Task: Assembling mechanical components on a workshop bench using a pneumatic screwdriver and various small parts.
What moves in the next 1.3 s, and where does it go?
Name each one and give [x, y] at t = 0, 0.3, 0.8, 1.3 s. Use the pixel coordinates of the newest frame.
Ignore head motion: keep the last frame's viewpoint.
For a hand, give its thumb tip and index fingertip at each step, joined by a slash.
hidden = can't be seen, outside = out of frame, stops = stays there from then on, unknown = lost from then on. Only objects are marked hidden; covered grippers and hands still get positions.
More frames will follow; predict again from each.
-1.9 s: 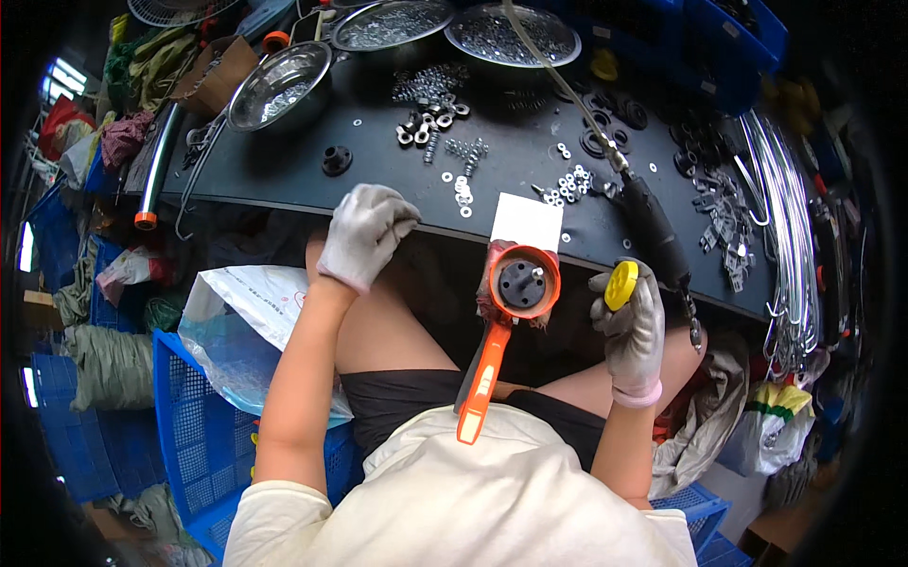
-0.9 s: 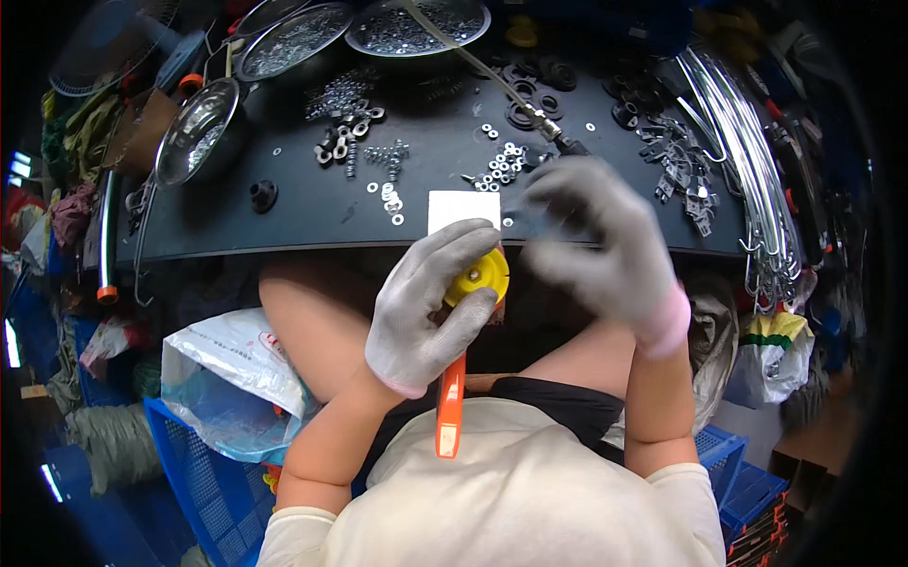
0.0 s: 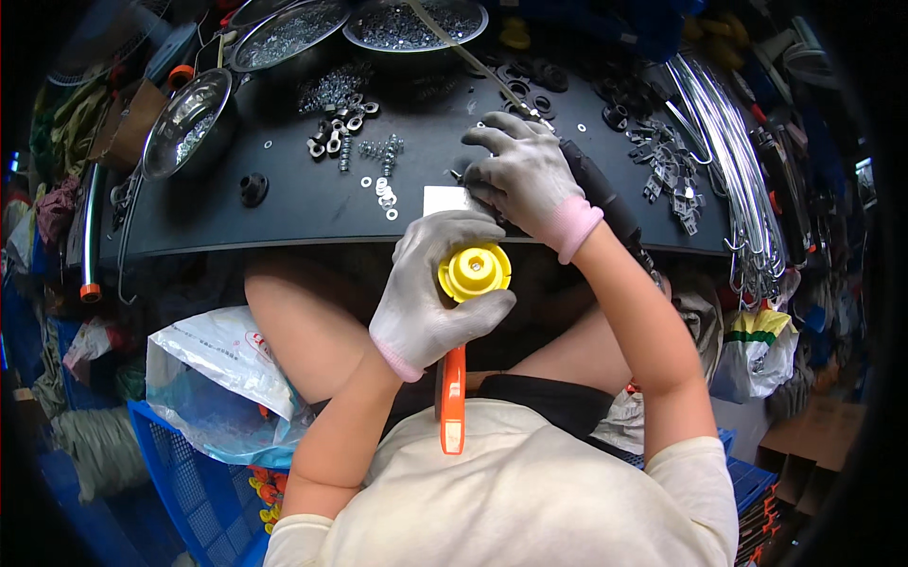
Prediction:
left hand: [500, 301]/[490, 242] [503, 301]/[493, 237] [513, 303]/[489, 231] [497, 311]/[458, 206]
right hand: [482, 186]/[480, 173] [489, 179]/[487, 165] [529, 291]/[498, 258] [531, 292]/[522, 228]

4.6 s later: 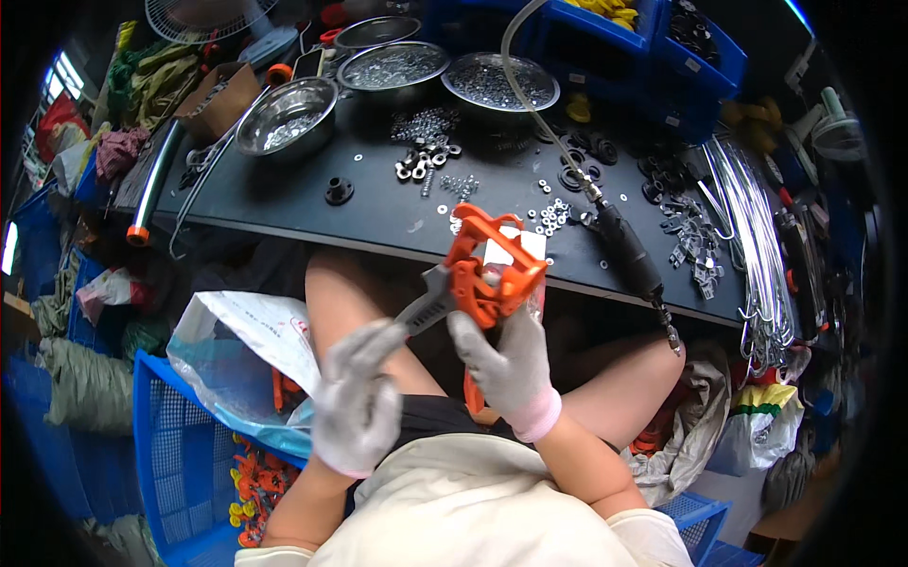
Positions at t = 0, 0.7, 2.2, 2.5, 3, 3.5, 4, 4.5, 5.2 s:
orange caulking gun body with grey grip: [485, 276] [329, 306] [407, 294] [401, 312] [418, 313] [451, 299] [440, 319] [413, 303] [400, 310]
steel coil spring: hidden hidden [416, 392] [475, 371] [446, 344] [473, 338] [436, 351] [411, 327] [401, 336]
left hand: [403, 388]/[404, 326] [330, 339]/[327, 301] [419, 318]/[384, 258] [388, 321]/[406, 285] [437, 363]/[425, 315] [458, 350]/[453, 319] [439, 340]/[446, 328] [406, 320]/[413, 308] [396, 326]/[403, 317]
right hand: [453, 321]/[455, 290] [503, 159]/[522, 162] [429, 402]/[423, 390] [487, 371]/[476, 355] [452, 347]/[457, 333] [478, 348]/[485, 343] [495, 371]/[502, 327] [696, 288]/[707, 266] [718, 239]/[721, 226]

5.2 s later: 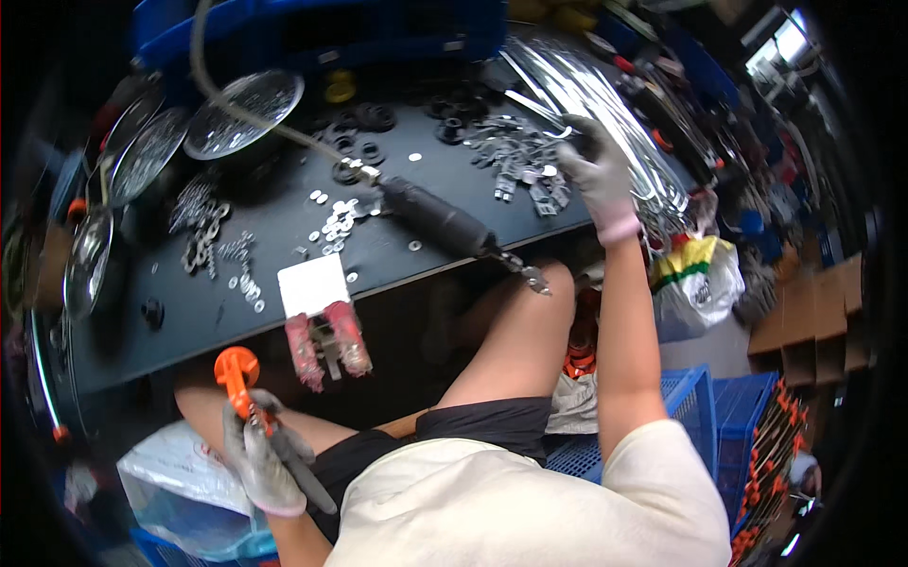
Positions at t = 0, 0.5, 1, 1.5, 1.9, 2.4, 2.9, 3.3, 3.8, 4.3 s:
orange caulking gun body with grey grip: [247, 397] [261, 358] [254, 368] [255, 364] [245, 388] [247, 409] [272, 349] [309, 369] [262, 394] [231, 323]
steel coil spring: [261, 420] [296, 380] [285, 384] hidden hidden hidden hidden hidden hidden hidden
metal locking plate: [566, 137] [340, 362] [334, 378] [315, 384] [297, 412] [293, 433] [345, 368] [332, 407] [293, 421] [262, 353]
left hand: [247, 417]/[257, 398] [280, 388]/[283, 370] [281, 403]/[274, 382] [273, 397]/[271, 375] [309, 444]/[256, 390] [297, 452]/[255, 411] [331, 391]/[271, 339] [346, 412]/[281, 356] [315, 431]/[249, 382] [279, 377]/[223, 314]
right hand: [557, 148]/[557, 131] [317, 392]/[311, 362] [297, 408]/[301, 395] [281, 396]/[291, 396] [266, 427]/[279, 420] [254, 206]/[254, 187] [323, 358]/[302, 355] [427, 315]/[424, 259] [602, 166]/[599, 151] [721, 287]/[707, 267]

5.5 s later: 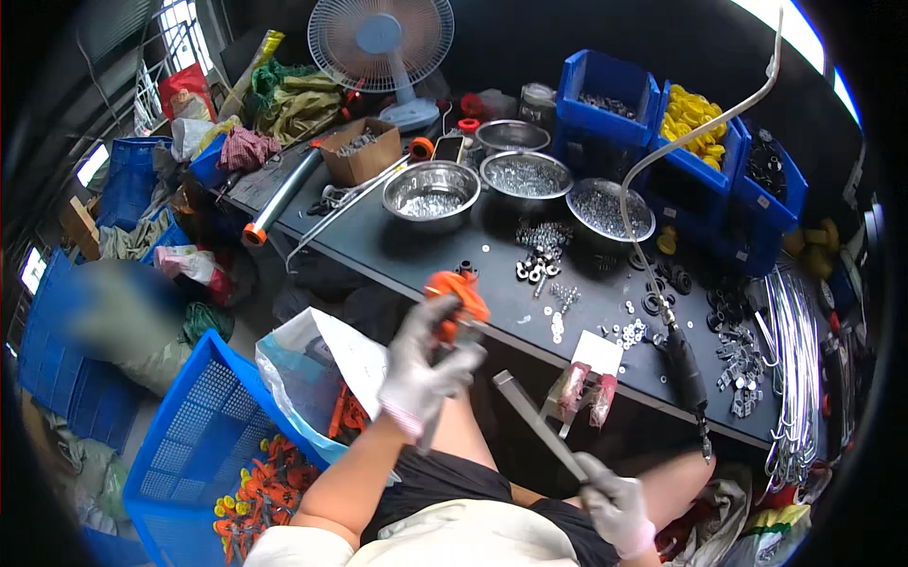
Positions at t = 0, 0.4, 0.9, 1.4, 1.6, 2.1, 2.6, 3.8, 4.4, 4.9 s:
orange caulking gun body with grey grip: [454, 312] [511, 360] [532, 309] [494, 301] [506, 307] [527, 323] [535, 334] [491, 318] [502, 326] [498, 324]
steel coil spring: hidden hidden hidden hidden hidden [550, 350] [548, 368] [507, 340] hidden hidden
metal locking plate: [468, 335] [512, 392] [558, 341] [596, 292] [596, 292] [596, 292] [596, 292] [555, 298] [515, 361] [510, 348]
hooked steel rod: [585, 476] [550, 497] stops
left hand: [488, 359]/[467, 308] [520, 407]/[512, 351] [548, 358]/[524, 294] [512, 330]/[491, 291] [517, 336]/[496, 298] [540, 362]/[522, 319] [531, 375]/[528, 331] [495, 341]/[494, 314] [504, 353]/[501, 323] [510, 364]/[493, 317]
right hand: [591, 490]/[581, 453] [538, 439]/[530, 423] [548, 334]/[557, 333] [594, 259]/[612, 265] [591, 260]/[600, 262] [555, 358]/[550, 348] [548, 374]/[548, 376] [561, 315]/[571, 300] [524, 358]/[512, 362] [519, 347]/[509, 354]

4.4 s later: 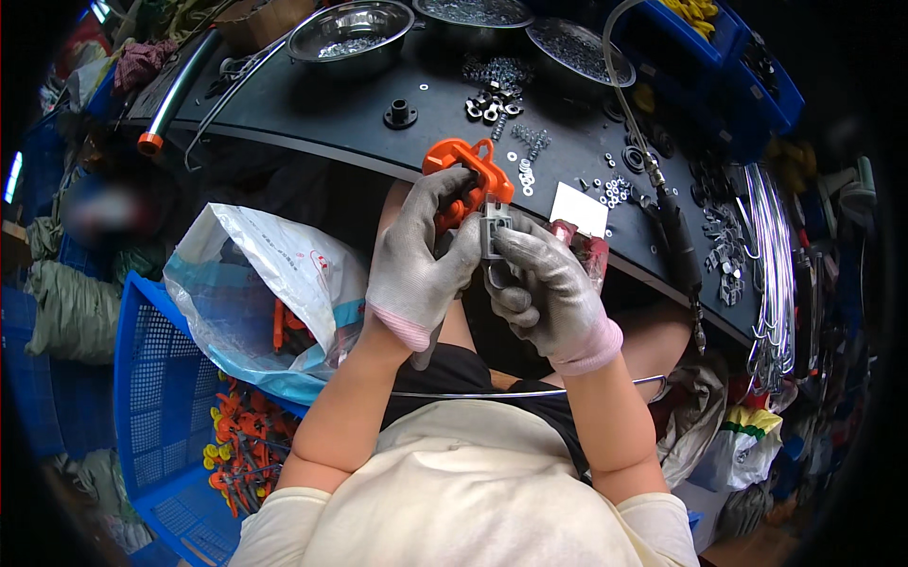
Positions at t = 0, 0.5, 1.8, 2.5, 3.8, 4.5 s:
orange caulking gun body with grey grip: [467, 184] [465, 182] [478, 204] [498, 228] [494, 233] [487, 222]
metal locking plate: [495, 234] [484, 215] [482, 234] [495, 246] [503, 275] [493, 258]
left hand: [474, 222]/[464, 181] [489, 238]/[455, 173] [498, 243]/[478, 203] [506, 250]/[495, 223] [505, 301]/[482, 222] [482, 292]/[480, 208]
right hand: [509, 230]/[488, 235] [499, 213]/[482, 223] [493, 254]/[493, 234] [497, 276]/[502, 256] [539, 274]/[497, 280] [543, 288]/[483, 262]

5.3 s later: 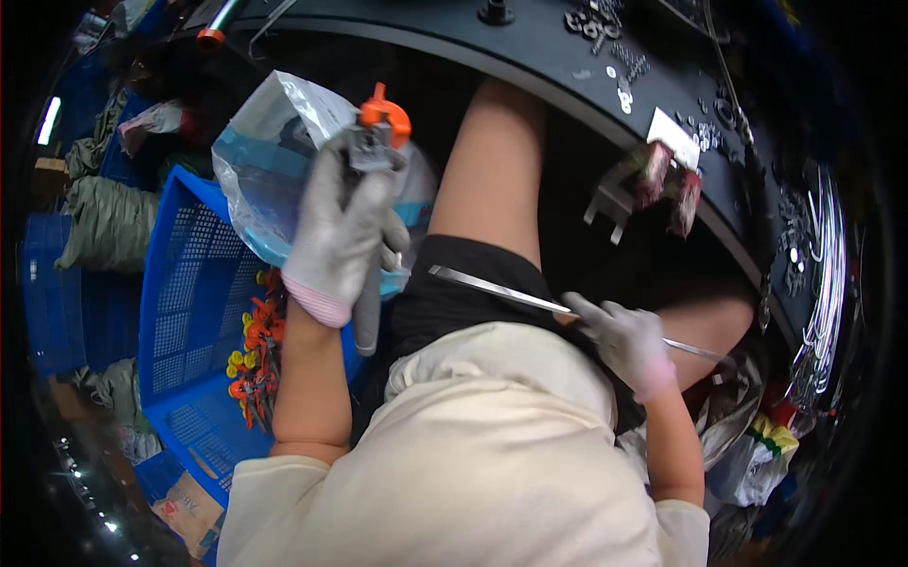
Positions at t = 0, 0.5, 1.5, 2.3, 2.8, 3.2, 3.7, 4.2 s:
orange caulking gun body with grey grip: [379, 137] [480, 117] [510, 131] [495, 121] [650, 122] [708, 194] [709, 199] [695, 192]
metal locking plate: [372, 147] [494, 135] [529, 165] [517, 148] [641, 146] [701, 224] [712, 235] [688, 224]
hooked steel rod: [589, 316] [652, 292] [616, 328] [631, 276] [760, 191] [786, 203] [783, 195] [771, 188]
left hand: [395, 166]/[385, 144] [498, 165]/[477, 105] [516, 185]/[513, 118] [504, 164]/[504, 111] [649, 193]/[630, 116] [710, 285]/[691, 193] [708, 287]/[697, 183] [688, 271]/[686, 188]
right hand: [596, 326]/[580, 296] [666, 345]/[661, 298] [612, 346]/[607, 305] [625, 306]/[619, 260] [694, 277]/[722, 193] [683, 270]/[737, 153] [704, 237]/[745, 168] [714, 230]/[728, 156]

